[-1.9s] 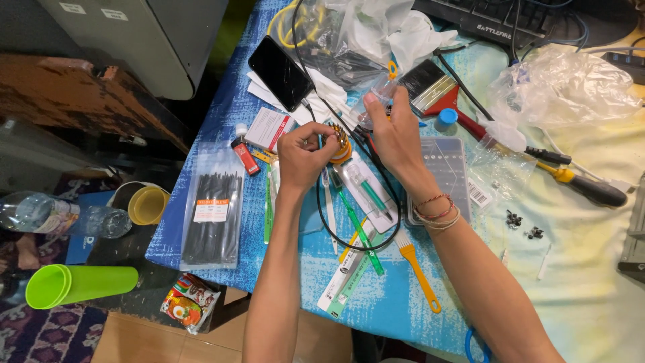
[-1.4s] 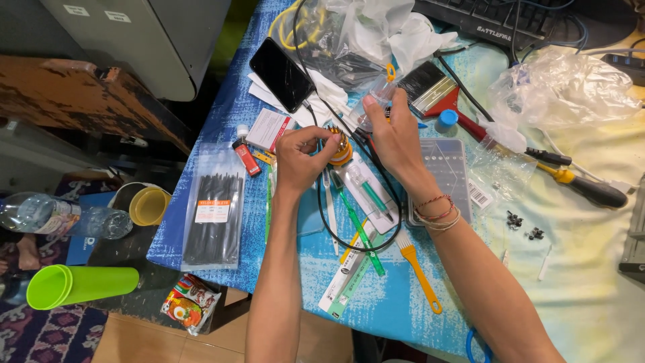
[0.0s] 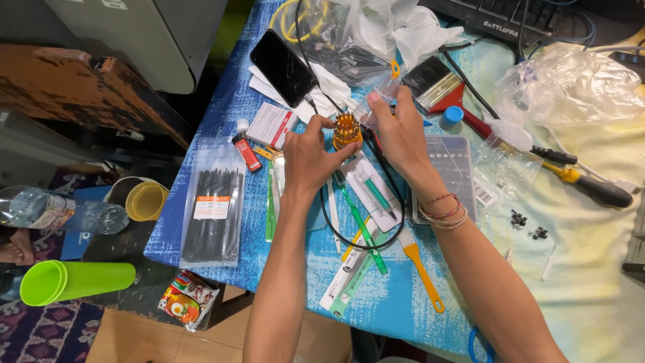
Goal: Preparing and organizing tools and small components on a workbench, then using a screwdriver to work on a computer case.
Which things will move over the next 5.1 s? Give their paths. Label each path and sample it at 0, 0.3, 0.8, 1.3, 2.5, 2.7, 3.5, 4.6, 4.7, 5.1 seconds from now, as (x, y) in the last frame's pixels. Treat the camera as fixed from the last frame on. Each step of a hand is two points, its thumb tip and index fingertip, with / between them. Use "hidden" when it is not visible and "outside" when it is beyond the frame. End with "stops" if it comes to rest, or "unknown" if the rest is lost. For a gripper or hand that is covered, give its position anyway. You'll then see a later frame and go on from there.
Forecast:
orange screwdriver bit holder: (347, 132) (344, 134) (343, 135) (344, 135) (339, 133) (342, 132) (345, 134) (370, 141) stops
clear plastic cover with orange loop: (379, 96) (381, 100) (380, 100) (378, 98) (370, 105) (374, 102) (374, 103) (392, 89) (392, 89) (400, 87)
red and yellow screwdriver: hidden (392, 158) (391, 158) (390, 157) (387, 161) (389, 159) (389, 160) (396, 122) stops
left hand: (356, 145)/(332, 127) (353, 141)/(329, 123) (342, 146)/(329, 129) (340, 143)/(342, 140) (340, 147)/(326, 128) (336, 142)/(325, 128) (345, 147)/(324, 126) (375, 150)/(357, 130) stops
right hand: (372, 94)/(378, 97) (383, 89)/(379, 96) (384, 87)/(378, 98) (384, 87)/(378, 100) (373, 94)/(368, 109) (377, 87)/(372, 103) (376, 94)/(373, 108) (413, 74)/(381, 91) (414, 73)/(383, 91) (422, 72)/(387, 100)

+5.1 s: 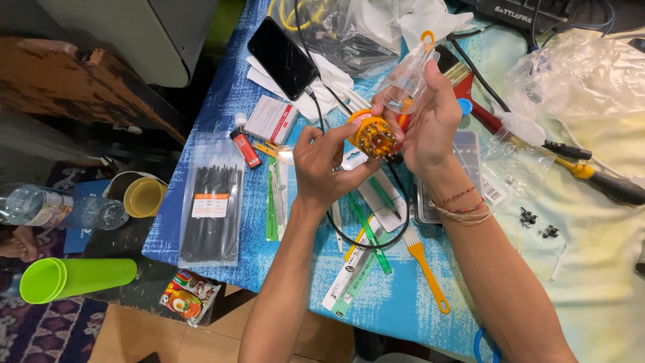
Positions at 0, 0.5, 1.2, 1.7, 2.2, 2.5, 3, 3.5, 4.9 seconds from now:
orange screwdriver bit holder: (372, 135) (372, 136) (368, 135) (350, 128) (348, 130) (348, 130) (348, 130) (348, 130) (353, 139)
clear plastic cover with orange loop: (406, 80) (404, 81) (395, 86) (388, 89) (387, 90) (388, 87) (384, 92) (381, 99) (378, 103)
red and yellow screwdriver: (404, 118) (403, 119) (399, 130) (395, 129) (395, 130) (396, 130) (395, 137) (388, 140) (387, 141)
left hand: (377, 149)/(359, 129) (376, 150)/(357, 132) (374, 145)/(354, 131) (360, 140)/(331, 129) (324, 126)/(325, 115) (328, 125)/(328, 121) (331, 126)/(328, 128) (330, 104)/(335, 102) (347, 127)/(340, 131)
right hand: (430, 63)/(392, 94) (428, 66)/(389, 92) (414, 69)/(380, 100) (398, 73)/(375, 81) (395, 73)/(380, 77) (391, 68)/(378, 83) (387, 74)/(379, 86) (387, 83)/(381, 100) (390, 80)/(375, 102)

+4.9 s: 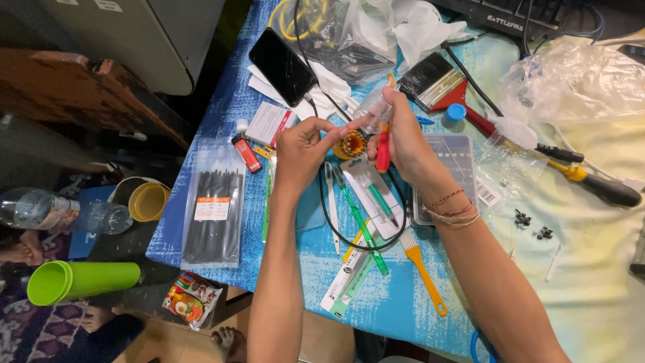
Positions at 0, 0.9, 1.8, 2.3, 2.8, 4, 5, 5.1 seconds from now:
clear plastic cover with orange loop: (374, 109) (373, 110) (373, 110) (372, 109) (377, 104) (378, 100) (414, 79) (397, 83)
red and yellow screwdriver: (383, 145) (383, 146) (384, 148) (380, 147) (380, 144) (389, 138) (380, 126) (386, 139)
left hand: (344, 132)/(337, 136) (350, 126)/(354, 128) (338, 144)/(339, 138) (329, 149)/(337, 140) (334, 142)/(339, 137) (319, 119)/(321, 118) (332, 120)/(333, 123) (330, 121)/(332, 121)
right hand: (385, 87)/(372, 109) (385, 95)/(382, 110) (385, 89)/(353, 119) (387, 88)/(352, 120) (389, 93)/(364, 119) (383, 85)/(368, 103) (440, 67)/(396, 82) (422, 65)/(383, 101)

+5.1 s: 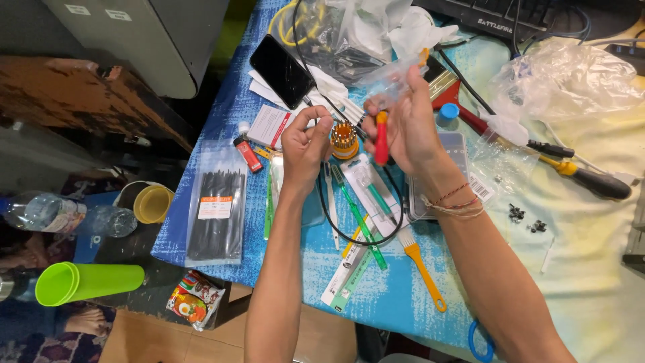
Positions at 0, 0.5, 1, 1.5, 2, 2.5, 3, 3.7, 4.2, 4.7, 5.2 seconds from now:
clear plastic cover with orange loop: (391, 83) (368, 97) (367, 96) (367, 97) (364, 100) (388, 85) (358, 125) stops
red and yellow screwdriver: (382, 136) (376, 154) (376, 158) (375, 155) (374, 156) (359, 147) (370, 152) (400, 181) (530, 268) (589, 293) (605, 296)
left hand: (328, 120)/(331, 120) (336, 122)/(342, 121) (337, 122)/(343, 122) (341, 123)/(346, 124) (345, 123)/(352, 124) (344, 124)/(350, 126) (356, 130)/(363, 132) (390, 152)/(405, 145) (490, 185)/(507, 159) (567, 230)/(602, 206) (578, 240)/(611, 215)
right hand: (414, 65)/(379, 100) (390, 85)/(331, 114) (390, 92)/(334, 109) (387, 89)/(327, 118) (375, 92)/(334, 123) (380, 82)/(393, 80) (361, 122)/(378, 125) (405, 184)/(410, 190) (535, 261)/(519, 275) (593, 288)/(560, 292) (621, 306)/(574, 296)

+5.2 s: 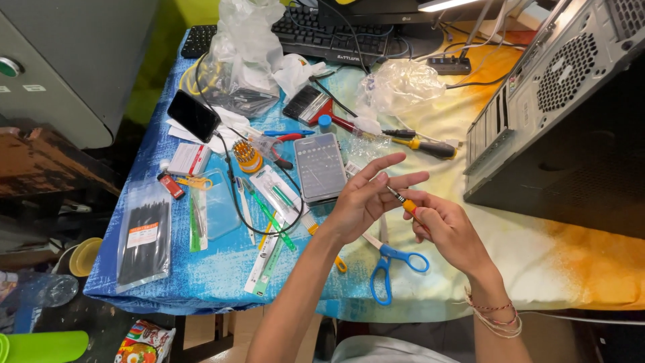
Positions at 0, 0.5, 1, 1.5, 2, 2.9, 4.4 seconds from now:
red and yellow screwdriver: (412, 209) (422, 214) (432, 237) (439, 223) (441, 223) (443, 227) (437, 193)
left hand: (384, 174)/(402, 155) (400, 178)/(421, 163) (428, 186)/(450, 177) (433, 167)/(440, 163) (397, 239)/(407, 239) (402, 239)/(407, 239) (420, 167)/(419, 159)
right hand: (419, 211)/(400, 217) (423, 220)/(411, 215) (433, 230)/(419, 229) (438, 219)/(430, 218) (439, 219)/(433, 224) (445, 224)/(434, 224) (441, 196)/(431, 194)

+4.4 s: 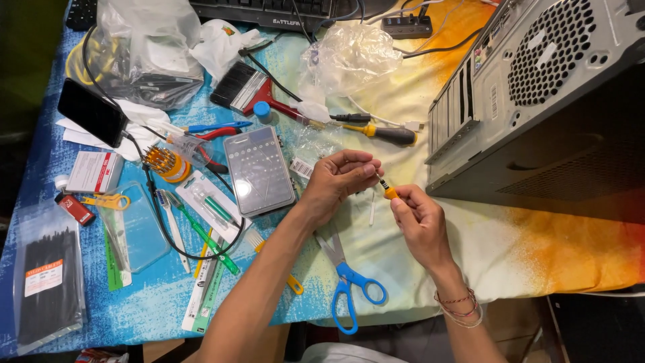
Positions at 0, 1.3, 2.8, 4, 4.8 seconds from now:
red and yellow screwdriver: (393, 198) (394, 199) (389, 211) (397, 208) (377, 217)
left hand: (372, 169)/(371, 157) (381, 169)/(381, 159) (379, 165)/(382, 169) (373, 165)/(371, 159) (346, 214)/(348, 212)
right hand: (398, 200)/(387, 197) (396, 202)/(386, 199) (386, 207)/(382, 202) (394, 204)/(389, 200) (379, 214)/(391, 214)

